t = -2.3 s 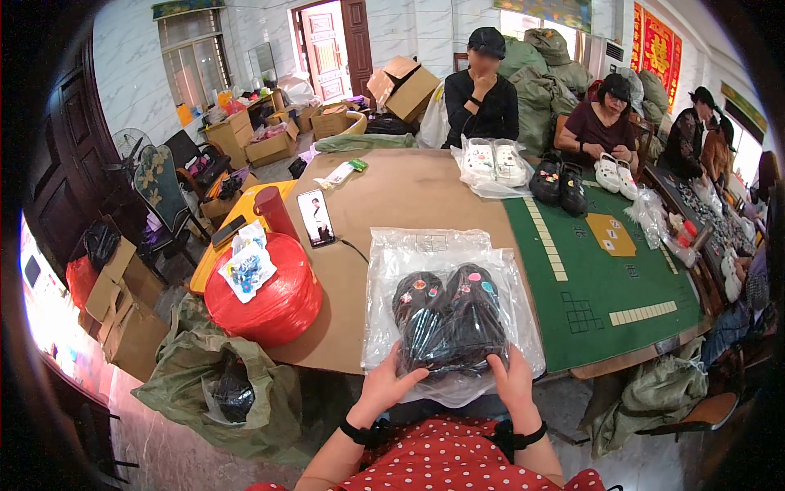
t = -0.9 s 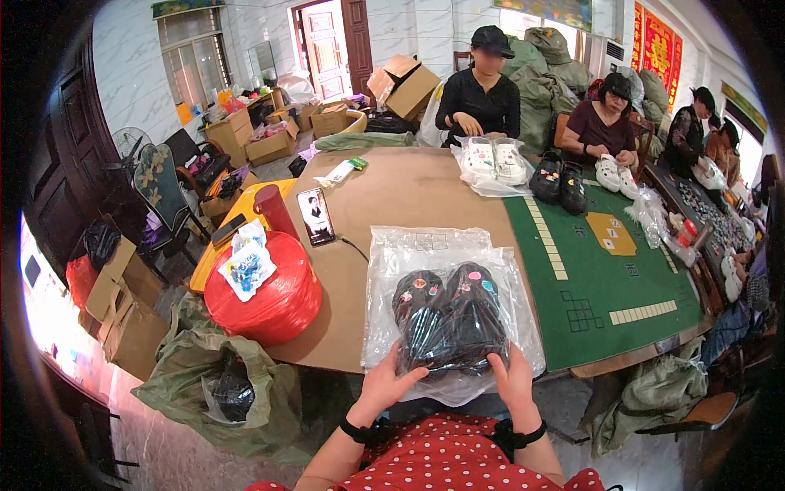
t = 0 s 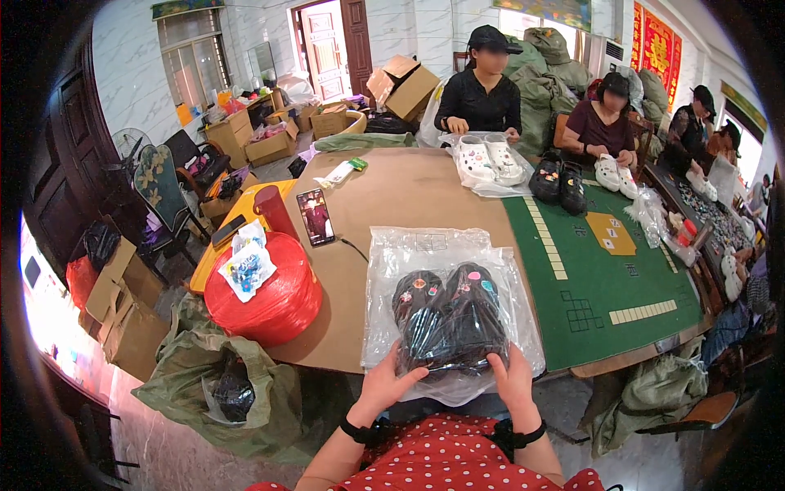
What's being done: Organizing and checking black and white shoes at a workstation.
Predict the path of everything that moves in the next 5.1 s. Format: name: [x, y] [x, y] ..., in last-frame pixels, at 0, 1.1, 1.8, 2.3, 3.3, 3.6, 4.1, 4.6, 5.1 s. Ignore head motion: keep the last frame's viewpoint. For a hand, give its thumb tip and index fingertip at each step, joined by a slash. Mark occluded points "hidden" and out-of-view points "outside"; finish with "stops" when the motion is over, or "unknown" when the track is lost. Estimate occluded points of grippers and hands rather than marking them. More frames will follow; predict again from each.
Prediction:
left hand: [425, 372]/[395, 341] [394, 354]/[385, 328] [425, 411]/[438, 364] [400, 389]/[416, 356] [363, 391]/[360, 382] [425, 411]/[425, 389] [446, 402]/[453, 380] [466, 404]/[470, 386] [470, 400]/[469, 392]
right hand: [488, 355]/[505, 342] [472, 355]/[488, 330] [515, 368]/[520, 346] [520, 366]/[525, 349] [525, 361]/[535, 347] [521, 362]/[532, 348] [493, 389]/[492, 380] [479, 397]/[480, 391] [484, 397]/[485, 391]

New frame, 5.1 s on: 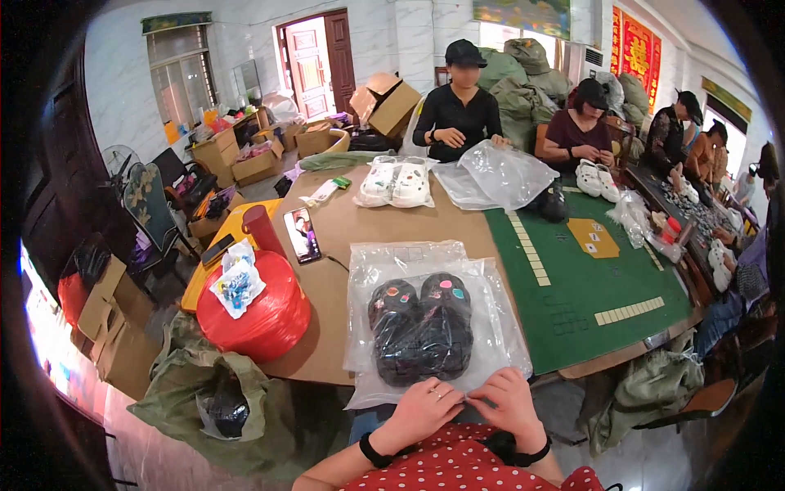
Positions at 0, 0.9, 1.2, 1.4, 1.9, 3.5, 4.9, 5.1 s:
left hand: [459, 405]/[457, 398] [400, 400]/[399, 395] [392, 402]/[390, 396] [387, 401]/[387, 397] [388, 406]/[386, 403] [382, 401]/[377, 398] [462, 400]/[457, 392] [463, 399]/[458, 391]
right hand: [472, 402]/[473, 396] [484, 392]/[489, 388] [486, 389]/[490, 386] [479, 394]/[483, 384] [404, 416]/[405, 400] [491, 391]/[493, 384] [480, 395]/[484, 391] [482, 394]/[486, 391]

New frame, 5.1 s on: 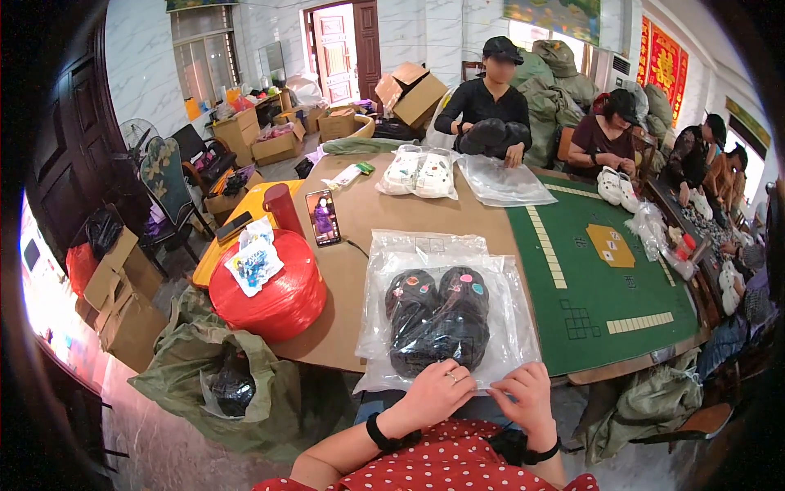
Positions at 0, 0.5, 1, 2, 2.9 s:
left hand: [474, 395]/[471, 387] [423, 396]/[422, 393] [401, 391]/[395, 377] [406, 361]/[387, 334] [402, 361]/[385, 337]
right hand: [493, 392]/[498, 388] [500, 383]/[507, 381] [499, 384]/[509, 369] [477, 376]/[487, 356] [483, 373]/[489, 360]

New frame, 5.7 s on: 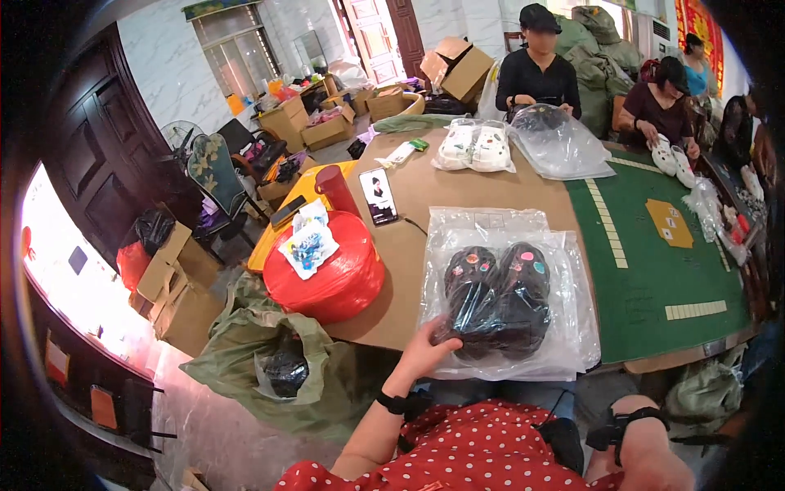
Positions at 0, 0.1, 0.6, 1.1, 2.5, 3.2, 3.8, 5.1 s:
left hand: [459, 342]/[443, 317] [459, 342]/[445, 317] [462, 341]/[450, 316] [461, 342]/[449, 317] [454, 345]/[442, 322] [451, 343]/[439, 321] [444, 341]/[435, 321] [439, 339]/[433, 319]

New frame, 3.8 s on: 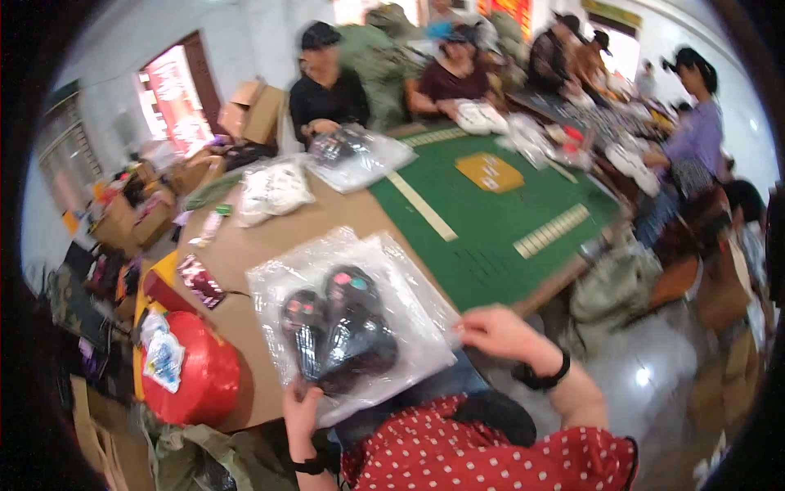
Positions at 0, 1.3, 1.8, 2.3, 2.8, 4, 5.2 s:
pair of black clogs in clear plastic bag: [340, 329] [342, 330] [339, 331] [340, 331] [346, 331] [364, 348] [352, 329]
left hand: [318, 389]/[301, 376] [312, 390]/[298, 375] [312, 390]/[301, 378] [317, 390]/[305, 378] [306, 388]/[313, 382] [331, 388]/[317, 371] [345, 397]/[301, 366]
right hand: [461, 337]/[455, 328] [467, 345]/[463, 334] [412, 350]/[408, 321] [391, 328]/[398, 296] [380, 331]/[392, 304] [419, 353]/[427, 329] [421, 359]/[423, 320]

